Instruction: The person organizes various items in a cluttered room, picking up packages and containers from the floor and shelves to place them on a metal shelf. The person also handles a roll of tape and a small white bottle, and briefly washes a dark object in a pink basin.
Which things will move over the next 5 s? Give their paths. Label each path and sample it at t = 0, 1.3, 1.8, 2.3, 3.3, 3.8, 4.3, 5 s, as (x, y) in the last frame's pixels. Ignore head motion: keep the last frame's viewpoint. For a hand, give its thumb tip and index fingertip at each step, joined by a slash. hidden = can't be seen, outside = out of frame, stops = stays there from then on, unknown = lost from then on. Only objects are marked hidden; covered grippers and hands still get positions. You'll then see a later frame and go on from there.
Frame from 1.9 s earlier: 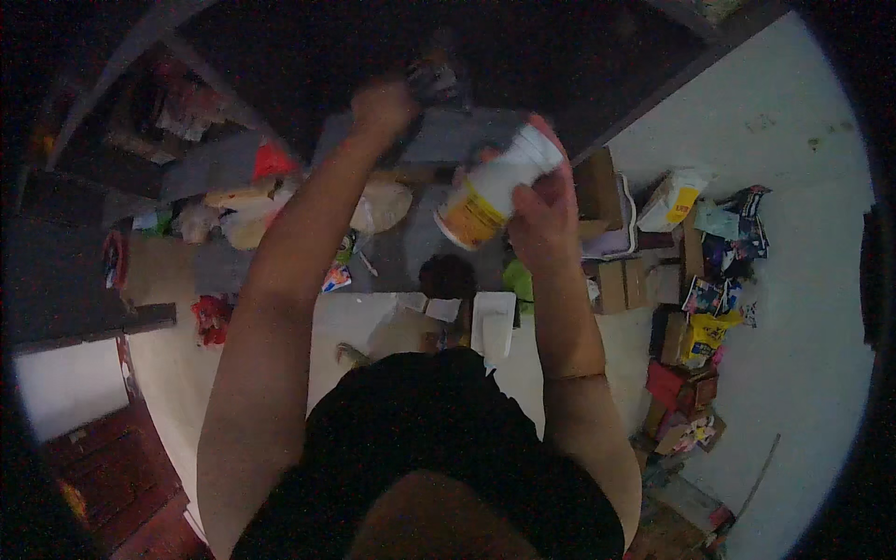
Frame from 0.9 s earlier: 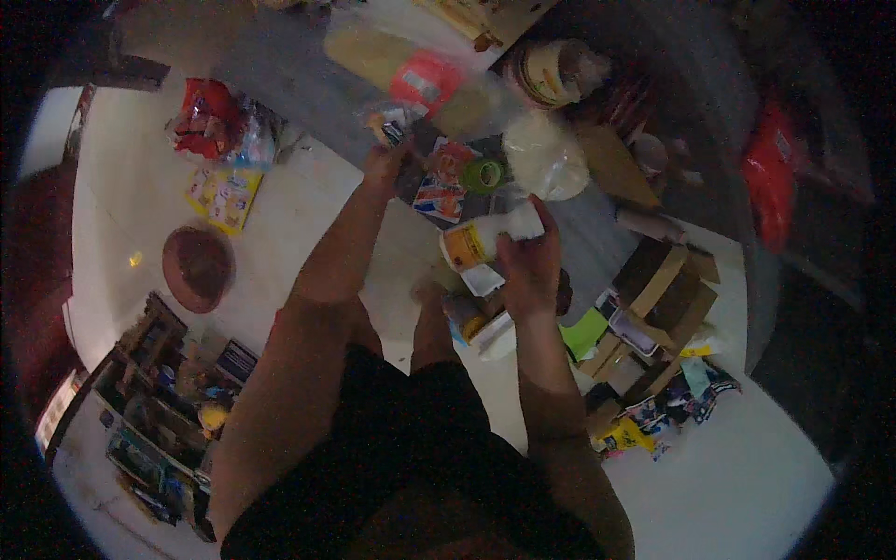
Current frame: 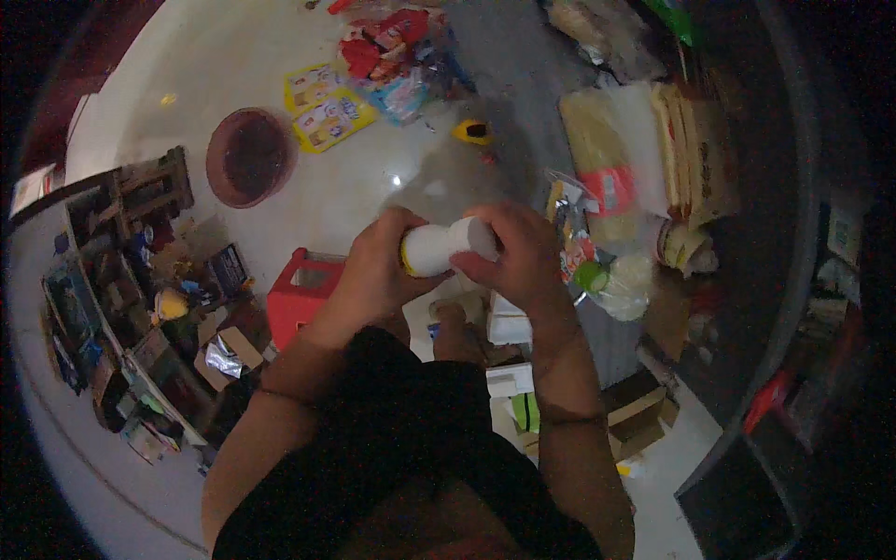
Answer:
white bottle with yellow label: (445, 246) (379, 231) (397, 220) (393, 99) hidden hidden hidden hidden
dark brown cloth: (570, 373) (570, 373) (570, 373) (570, 373) (539, 358) (676, 511) (705, 456) (746, 367)
left hand: (444, 270)/(421, 225) (385, 267)/(376, 201) (382, 246)/(375, 199) (394, 116)/(378, 110) (364, 255)/(368, 248) (504, 304)/(501, 294) (400, 332)/(404, 312) (360, 353)/(365, 337)
right hand: (461, 251)/(472, 215) (434, 253)/(415, 217) (418, 211)/(425, 207) (468, 184)/(452, 190) (534, 359)/(555, 358) (657, 517)/(674, 519) (718, 437)/(730, 446) (766, 341)/(772, 330)

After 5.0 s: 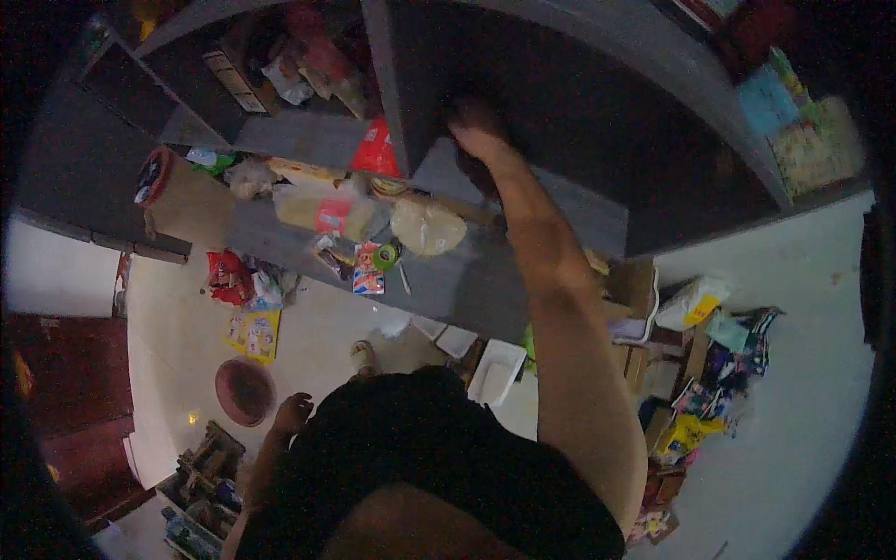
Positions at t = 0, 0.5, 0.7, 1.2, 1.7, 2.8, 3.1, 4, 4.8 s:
dark brown cloth: (473, 140) (432, 343) (452, 284) (483, 158) (488, 159) (602, 151) (518, 143) (393, 354) (187, 400)
left hand: (309, 406)/(309, 398) (293, 352)/(295, 352) (291, 378)/(284, 384) (288, 406)/(287, 397) (303, 419)/(303, 412) (610, 164)/(613, 137) (512, 136)/(505, 107) (415, 343)/(415, 324) (229, 389)/(226, 389)
right hand: (451, 115)/(455, 104) (445, 305)/(444, 293) (519, 232)/(522, 217) (483, 160)/(495, 138) (470, 153)/(469, 130) (590, 174)/(592, 160) (515, 157)/(508, 137) (452, 346)/(444, 318) (230, 368)/(233, 359)

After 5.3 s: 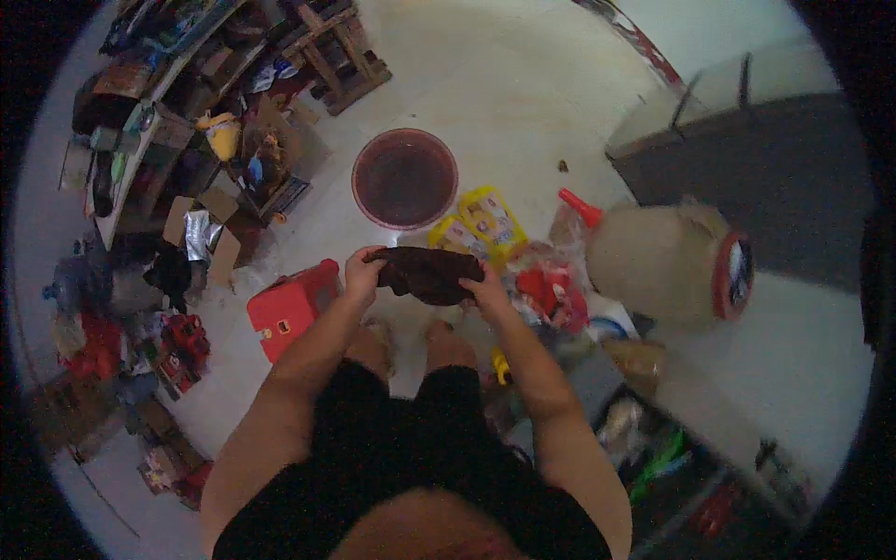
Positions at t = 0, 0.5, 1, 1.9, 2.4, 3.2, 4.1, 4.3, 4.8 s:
dark brown cloth: (426, 273) (406, 191) (399, 194) (405, 191) (396, 183) (396, 182) (391, 195) (397, 195) (411, 193)
left hand: (385, 262)/(384, 249) (381, 199)/(377, 189) (397, 207)/(387, 194) (399, 176)/(403, 178) (393, 193)/(380, 180) (393, 179)/(403, 177) (386, 177)/(383, 182) (389, 181)/(391, 173) (395, 178)/(401, 174)
right hand: (460, 284)/(467, 266) (436, 197)/(433, 178) (420, 207)/(412, 190) (404, 181)/(411, 181) (423, 195)/(419, 176) (392, 185)/(399, 186) (400, 198)/(394, 194) (383, 208)/(383, 203) (408, 174)/(416, 172)

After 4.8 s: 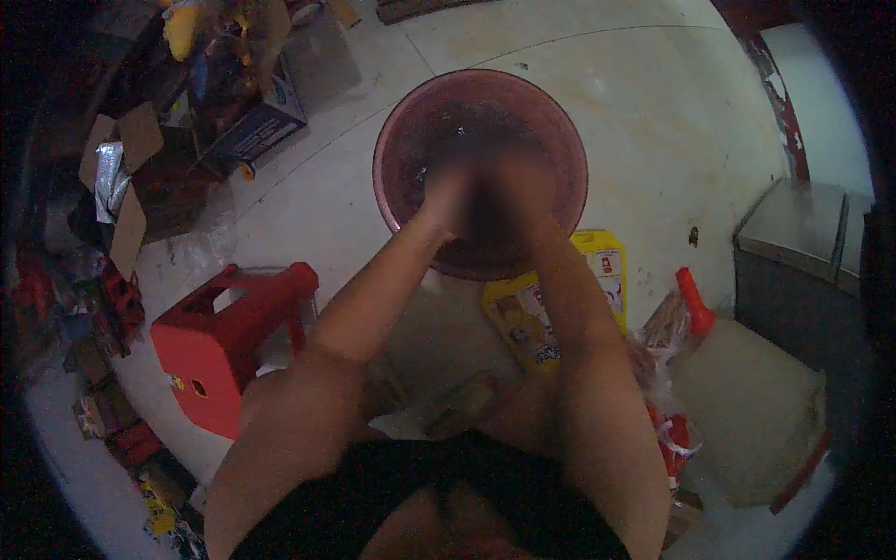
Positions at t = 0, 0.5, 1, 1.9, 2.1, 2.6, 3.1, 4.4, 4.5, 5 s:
dark brown cloth: (484, 203) (489, 187) (523, 166) (545, 157) (526, 154) (502, 168) (488, 176) (485, 168) (485, 163) (506, 162)
left hand: (469, 166)/(479, 161) (477, 185)/(481, 156) (495, 174)/(510, 138) (515, 159)/(517, 135) (508, 142)/(502, 111) (487, 141)/(491, 134) (497, 114)/(515, 119) (508, 132)/(486, 135) (513, 127)/(492, 133) (494, 112)/(517, 107)
right hand: (489, 164)/(502, 165) (498, 195)/(504, 180) (559, 150)/(555, 132) (640, 162)/(632, 147) (598, 160)/(569, 151) (538, 151)/(501, 147) (506, 180)/(475, 190) (458, 178)/(483, 160) (460, 172)/(484, 153) (544, 154)/(497, 128)

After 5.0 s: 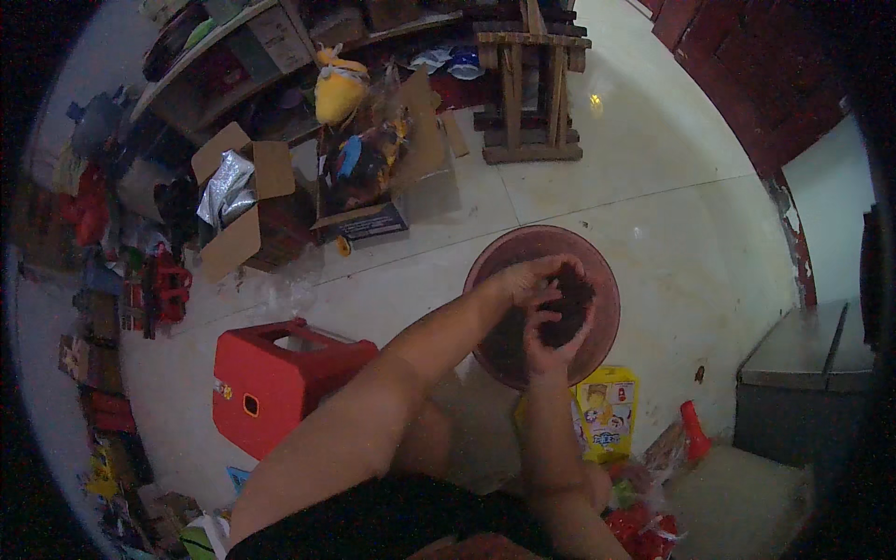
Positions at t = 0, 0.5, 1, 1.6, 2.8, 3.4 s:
dark brown cloth: (566, 304) (554, 297) (526, 314) (520, 331) hidden hidden
left hand: (565, 269)/(579, 267) (573, 285)/(568, 276) (533, 290)/(533, 288) (541, 306)/(528, 305) unknown
right hand: (590, 302)/(564, 280) (541, 290)/(535, 291) (510, 315)/(518, 306) (510, 344)/(526, 332) unknown

